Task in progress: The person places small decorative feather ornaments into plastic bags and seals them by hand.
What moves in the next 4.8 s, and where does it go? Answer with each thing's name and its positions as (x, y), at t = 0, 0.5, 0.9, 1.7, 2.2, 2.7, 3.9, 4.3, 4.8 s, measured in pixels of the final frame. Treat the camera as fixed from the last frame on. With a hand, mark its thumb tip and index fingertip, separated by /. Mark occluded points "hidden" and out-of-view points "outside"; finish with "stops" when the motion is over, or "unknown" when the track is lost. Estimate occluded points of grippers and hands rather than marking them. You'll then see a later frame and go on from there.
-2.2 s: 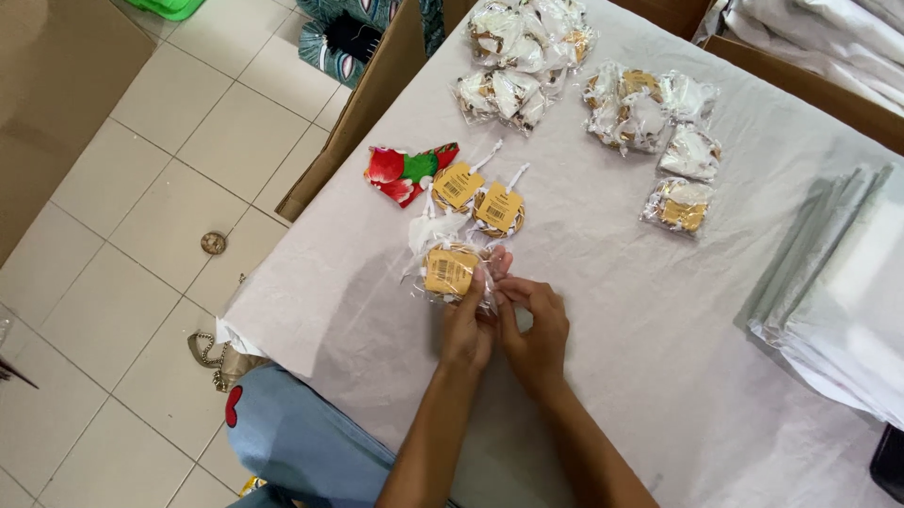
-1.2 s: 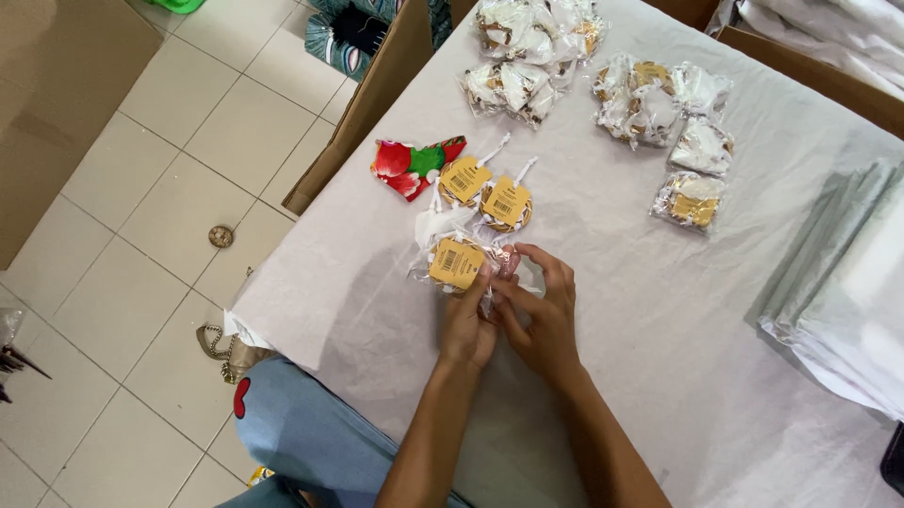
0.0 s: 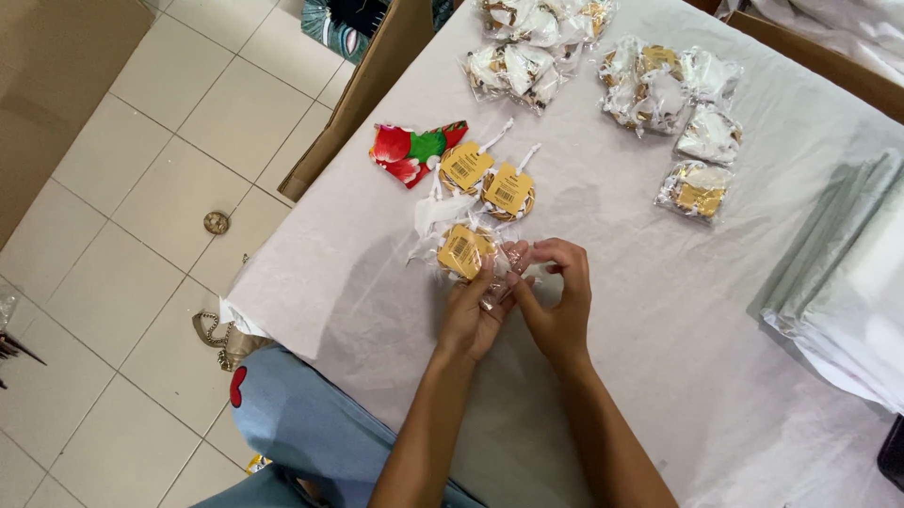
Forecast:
bagged feather ornament with yellow tag: (463, 253) (457, 252) (454, 254) (471, 255) (470, 252) (468, 250) (482, 254) (490, 259) (513, 258)
left hand: (494, 250)/(504, 244) (489, 256)/(503, 245) (489, 258)/(495, 248) (505, 270)/(503, 258) (503, 263)/(507, 253) (500, 262)/(507, 255) (516, 267)/(519, 260) (512, 281)/(519, 271) (497, 284)/(479, 271)
right hand: (508, 273)/(529, 251) (498, 284)/(492, 279) (503, 300)/(488, 298) (523, 265)/(525, 258) (525, 270)/(529, 273) (522, 284)/(520, 275) (522, 288)/(519, 283) (530, 282)/(529, 280) (548, 267)/(549, 272)

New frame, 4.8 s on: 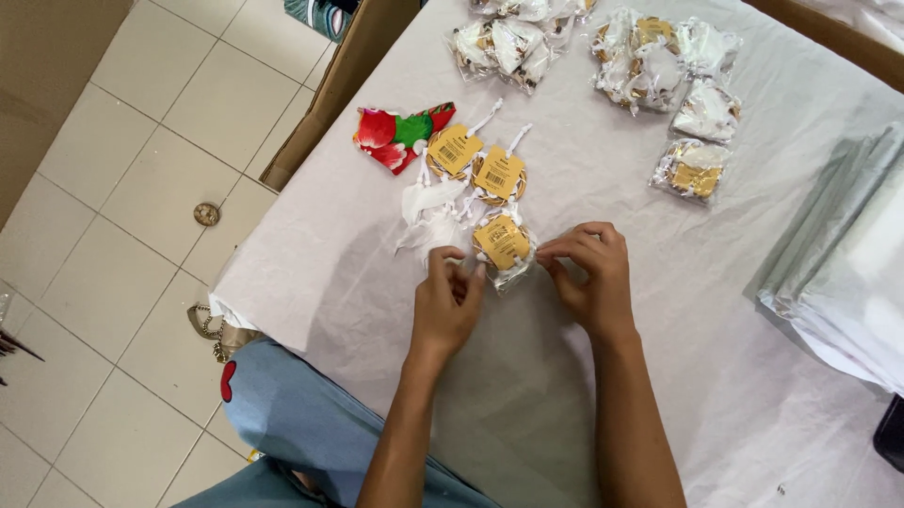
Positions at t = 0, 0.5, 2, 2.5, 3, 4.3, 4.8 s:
left hand: (488, 271)/(469, 258) (511, 273)/(511, 271) (496, 259)/(493, 274) (495, 260)/(495, 271) (496, 259)/(500, 269) (509, 265)/(501, 257) (511, 262)/(497, 246)
right hand: (539, 253)/(540, 258) (550, 252)/(552, 254) (550, 262)/(560, 266) stops

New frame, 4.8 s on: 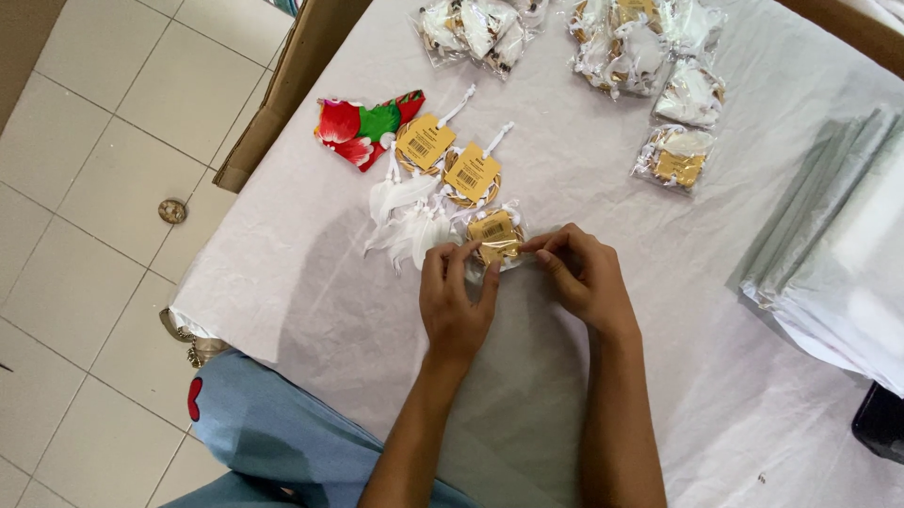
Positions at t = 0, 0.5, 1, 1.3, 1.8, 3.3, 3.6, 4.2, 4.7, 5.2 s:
bagged feather ornament with yellow tag: (494, 237) (495, 238) (495, 236) (498, 241) (520, 245) (511, 248) (514, 250) (517, 252) stops
left hand: (495, 258)/(480, 241) (499, 261)/(486, 238) (485, 258)/(487, 235) (468, 263)/(464, 226) (461, 269)/(442, 235) (460, 245)/(458, 254) (457, 247)/(457, 254) (478, 270)/(495, 267) (504, 274)/(512, 273) (510, 277)/(516, 274)
right hand: (534, 250)/(540, 259) (535, 251)/(541, 259) (539, 249)/(545, 255) (541, 246)/(546, 253) (557, 236)/(562, 244) (550, 242)/(559, 252) (552, 242)/(561, 250) (556, 241)/(566, 251) stops

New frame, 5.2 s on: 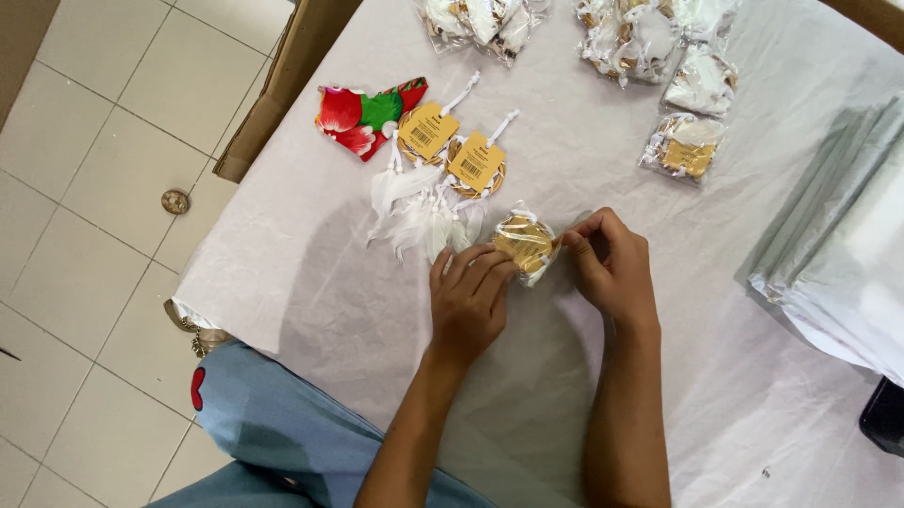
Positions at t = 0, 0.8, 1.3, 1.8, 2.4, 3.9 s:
left hand: (511, 271)/(518, 268) (516, 274)/(518, 281) (520, 275)/(516, 280) (519, 274)/(511, 281) (508, 265)/(505, 272) (496, 252)/(495, 262)

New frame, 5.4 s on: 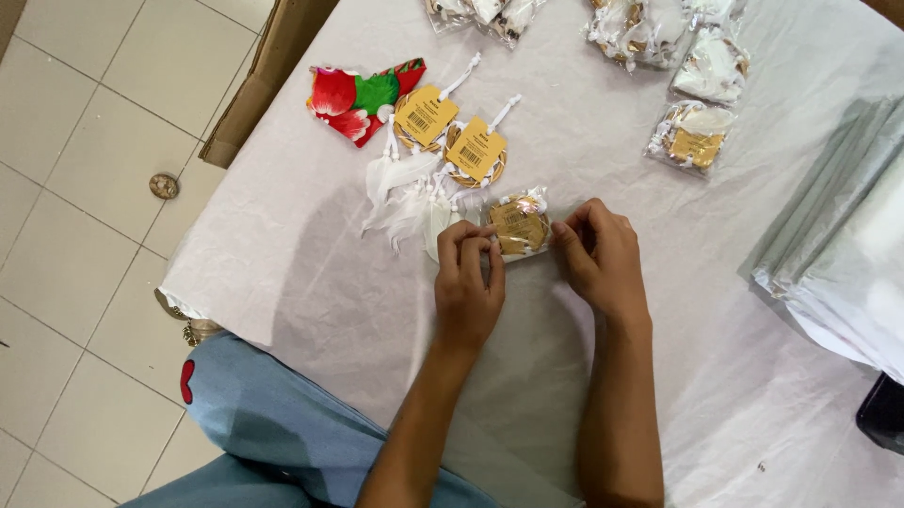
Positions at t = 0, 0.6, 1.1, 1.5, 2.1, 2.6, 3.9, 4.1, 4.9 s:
left hand: (493, 242)/(489, 255) (492, 240)/(488, 251) (494, 240)/(484, 226) (534, 273)/(532, 233) (560, 279)/(537, 227) (557, 279)/(519, 229) stops
right hand: (554, 222)/(567, 234) (549, 223)/(567, 231) (549, 226)/(566, 232) (549, 226)/(566, 233) (549, 227)/(565, 236) (550, 226)/(567, 234) (537, 230)/(559, 229) (542, 225)/(558, 228) (542, 220)/(572, 212)

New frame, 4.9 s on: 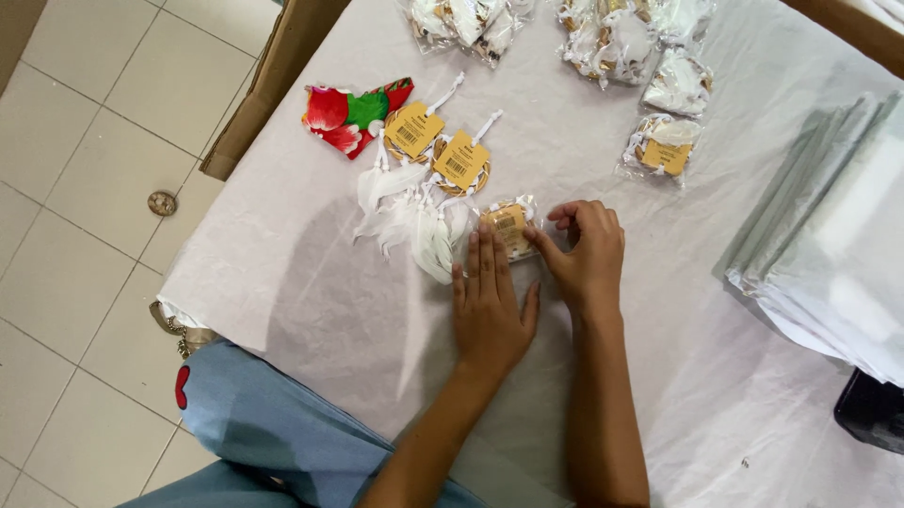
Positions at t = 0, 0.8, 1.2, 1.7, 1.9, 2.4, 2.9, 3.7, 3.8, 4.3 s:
bagged feather ornament with yellow tag: (660, 148) (660, 148) (660, 148) (654, 151) (650, 154) (658, 145) (644, 160) (641, 169) (636, 170) (632, 172)
left hand: (538, 282)/(498, 235) (516, 286)/(472, 244) (514, 299)/(488, 250) (523, 301)/(501, 249) (520, 299)/(495, 248) (520, 298)/(496, 246) (554, 271)/(546, 222) (615, 166)/(609, 169) stops
right hand: (526, 228)/(554, 221) (535, 226)/(564, 213) (538, 227)/(557, 215) (648, 208)/(670, 171) (652, 199)/(663, 179) (675, 187)/(669, 180) (679, 189)/(673, 186) (665, 183)/(661, 185) stops

